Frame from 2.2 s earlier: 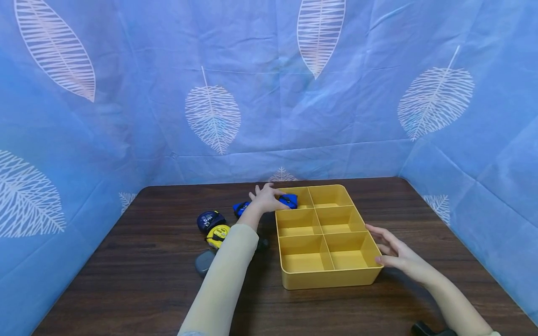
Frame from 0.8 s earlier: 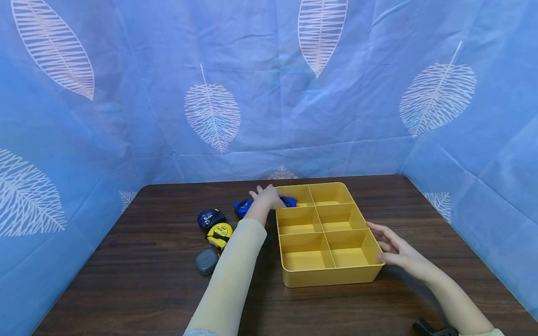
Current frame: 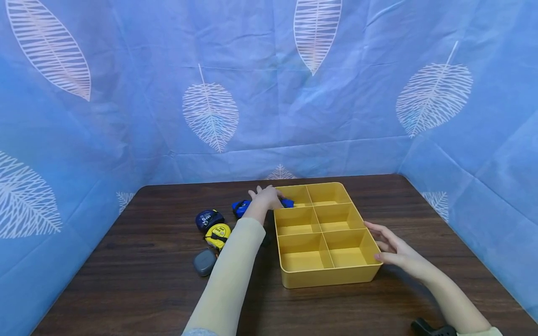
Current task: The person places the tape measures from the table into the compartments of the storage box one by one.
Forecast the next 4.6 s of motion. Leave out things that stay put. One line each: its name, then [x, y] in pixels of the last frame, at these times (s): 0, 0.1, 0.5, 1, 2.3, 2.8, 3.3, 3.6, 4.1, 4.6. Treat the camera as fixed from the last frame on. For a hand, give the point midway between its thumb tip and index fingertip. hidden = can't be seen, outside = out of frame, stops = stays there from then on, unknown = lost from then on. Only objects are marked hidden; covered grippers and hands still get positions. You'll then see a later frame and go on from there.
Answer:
left hand: [292, 202] [293, 203] [293, 202] [294, 200] [293, 191] [290, 187] [285, 187] unknown

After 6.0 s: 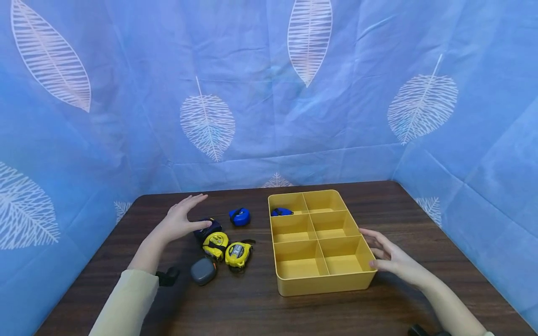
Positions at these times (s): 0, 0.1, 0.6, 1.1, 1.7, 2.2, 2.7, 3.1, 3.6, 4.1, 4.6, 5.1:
dark navy 5m tape measure: [208, 230] [208, 230] [208, 230] [208, 230] [208, 230] [208, 230] [207, 229] [207, 229] [207, 229] [206, 228] [201, 222] [200, 219]
left hand: [216, 209] [212, 210] [199, 216] [199, 223] [205, 229] [208, 230] [211, 230] [211, 230] [212, 231] [211, 231] [205, 223] [204, 219]

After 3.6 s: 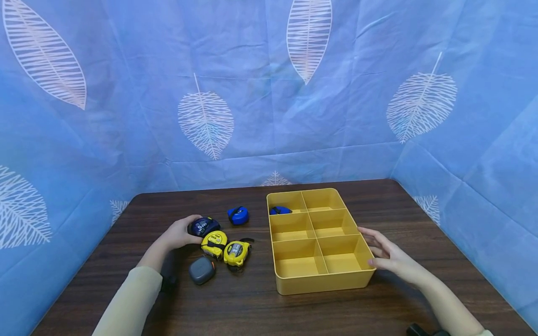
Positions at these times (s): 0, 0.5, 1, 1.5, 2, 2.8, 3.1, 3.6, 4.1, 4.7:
dark navy 5m tape measure: [204, 227] [203, 226] [198, 220] [197, 217] [199, 215] [208, 214] [212, 215] [220, 216] [226, 214] [234, 213]
left hand: [210, 229] [209, 229] [203, 221] [202, 218] [204, 216] [215, 216] [219, 217] [227, 217] [232, 215] [240, 214]

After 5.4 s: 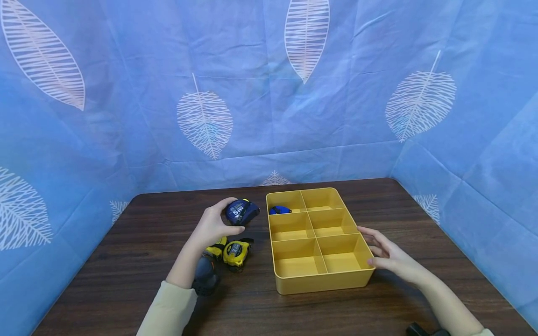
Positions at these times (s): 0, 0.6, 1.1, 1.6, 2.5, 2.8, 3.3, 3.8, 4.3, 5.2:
dark navy 5m tape measure: [242, 212] [251, 212] [258, 216] [266, 219] [274, 220] [278, 220] [283, 222] [286, 224] stops
left hand: [247, 214] [256, 214] [265, 217] [271, 219] [280, 221] [282, 221] [288, 223] [290, 224] stops

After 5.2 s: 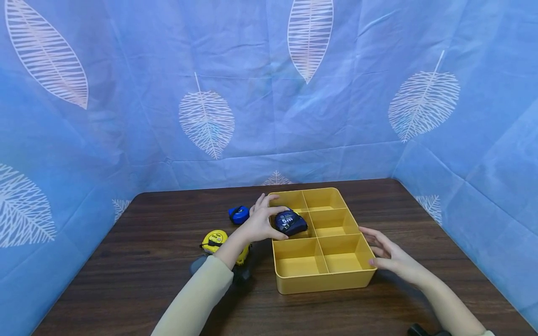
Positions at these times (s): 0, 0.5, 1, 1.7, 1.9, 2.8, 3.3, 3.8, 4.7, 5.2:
dark navy 5m tape measure: [291, 223] [292, 225] [294, 229] [295, 230] [293, 231] [290, 233] [290, 233] stops
left hand: [295, 223] [296, 224] [298, 229] [299, 230] stops

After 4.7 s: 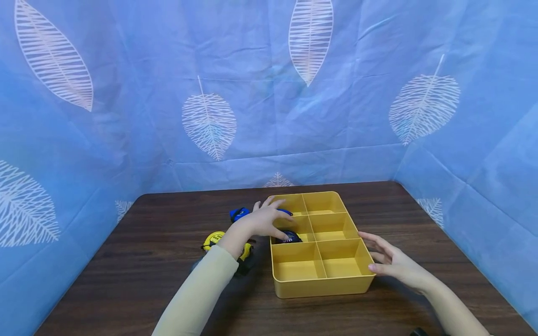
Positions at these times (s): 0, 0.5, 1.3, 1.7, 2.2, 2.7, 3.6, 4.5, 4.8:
left hand: [298, 229] [296, 223] [292, 213] [285, 208] [275, 208] [259, 212] [241, 223] [231, 231] [229, 236]

